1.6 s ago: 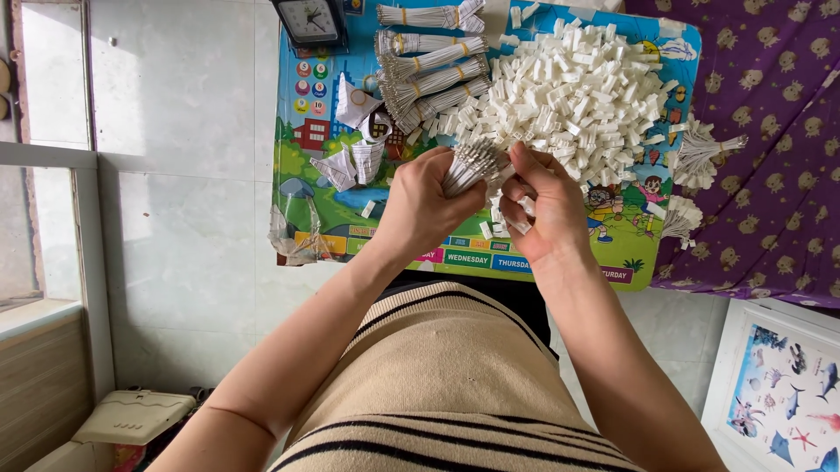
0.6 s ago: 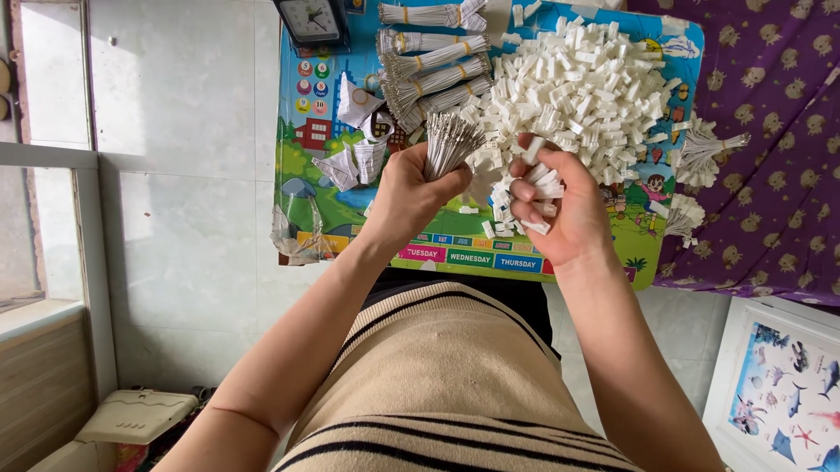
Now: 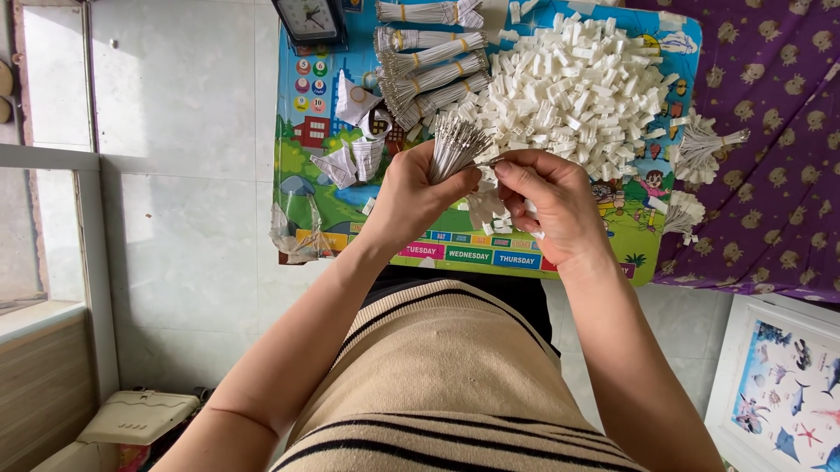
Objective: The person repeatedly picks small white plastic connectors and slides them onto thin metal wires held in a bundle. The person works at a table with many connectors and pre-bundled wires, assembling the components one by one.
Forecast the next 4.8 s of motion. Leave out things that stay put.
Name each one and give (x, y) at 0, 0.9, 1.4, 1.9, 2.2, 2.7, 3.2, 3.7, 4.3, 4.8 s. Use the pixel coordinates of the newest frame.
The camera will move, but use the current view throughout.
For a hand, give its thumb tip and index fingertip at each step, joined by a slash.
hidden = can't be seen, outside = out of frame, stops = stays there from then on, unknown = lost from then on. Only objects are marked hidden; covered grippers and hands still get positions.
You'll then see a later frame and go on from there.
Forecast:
bundle of white metal-tipped wires: (454, 151) (462, 154) (467, 160) (473, 158) (461, 147) (460, 155) (452, 149) (460, 154) (469, 162) (479, 174)
handful of small white plastic connectors: (532, 210) (544, 208) (548, 216) (545, 214) (546, 203) (542, 216) (540, 218) (545, 214) stops
left hand: (481, 171)/(458, 186) (483, 174)/(460, 194) (479, 182)/(462, 198) (481, 180)/(471, 196) (487, 158)/(465, 181) (482, 182)/(464, 193) (480, 167)/(465, 184) (481, 173)/(457, 191) (483, 176)/(456, 192) (481, 190)/(463, 193)
right hand: (503, 168)/(498, 165) (519, 172)/(508, 157) (516, 180)/(509, 171) (498, 181)/(494, 172) (533, 149)/(508, 140) (506, 170)/(500, 170) (506, 171)/(502, 171) (523, 161)/(502, 150) (523, 165)/(509, 174) (514, 180)/(511, 188)

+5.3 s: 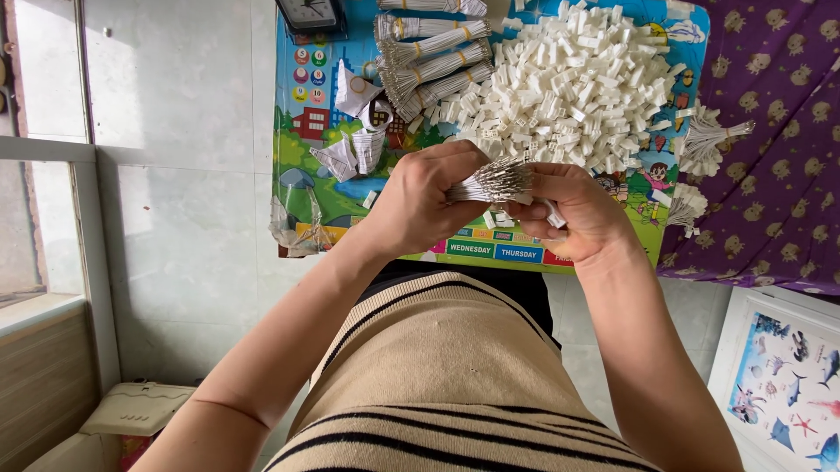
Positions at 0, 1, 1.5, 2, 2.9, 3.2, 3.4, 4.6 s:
bundle of white metal-tipped wires: (488, 184) (462, 147) (471, 153) (485, 157) (477, 149) (469, 148) (471, 155) (475, 154)
handful of small white plastic connectors: (554, 215) (558, 193) (560, 199) (545, 204) (548, 201) stops
left hand: (483, 193)/(475, 191) (478, 177)/(463, 182) (481, 182)/(470, 193) (489, 180)/(478, 191) (495, 160)/(481, 175) (490, 173)/(471, 186) (492, 179)/(475, 188) (500, 180)/(482, 187)
right hand: (516, 179)/(515, 189) (559, 148)/(526, 139) (549, 157)/(537, 141) (541, 146)/(526, 170) (555, 136)/(526, 156) (553, 161)/(538, 147) (528, 165)/(517, 167) (551, 172)/(521, 148)

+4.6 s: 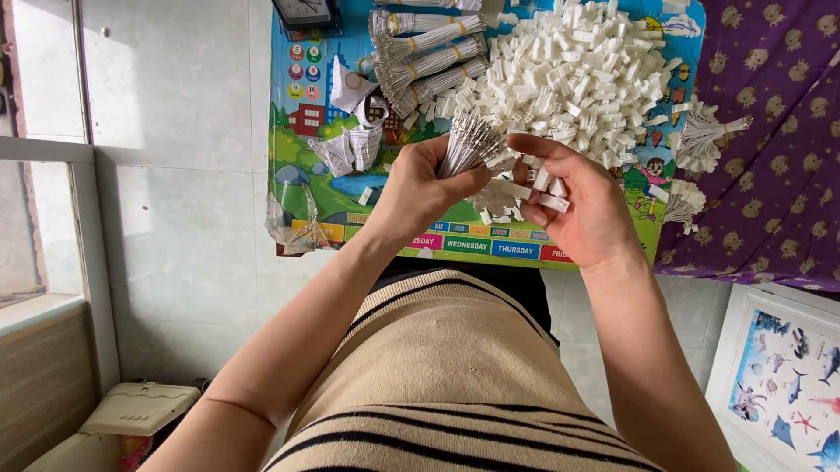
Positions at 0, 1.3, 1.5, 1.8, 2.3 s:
handful of small white plastic connectors: (547, 191) (549, 190) (539, 201) (544, 200) (561, 209)
left hand: (492, 173)/(475, 181) (494, 177)/(475, 189) (496, 182)/(477, 194) (505, 172)/(486, 185) (495, 190)/(464, 196)
right hand: (544, 166)/(514, 142) (506, 178)/(509, 159) (503, 186)/(505, 172) (522, 181)/(516, 165) (534, 183)/(526, 165)

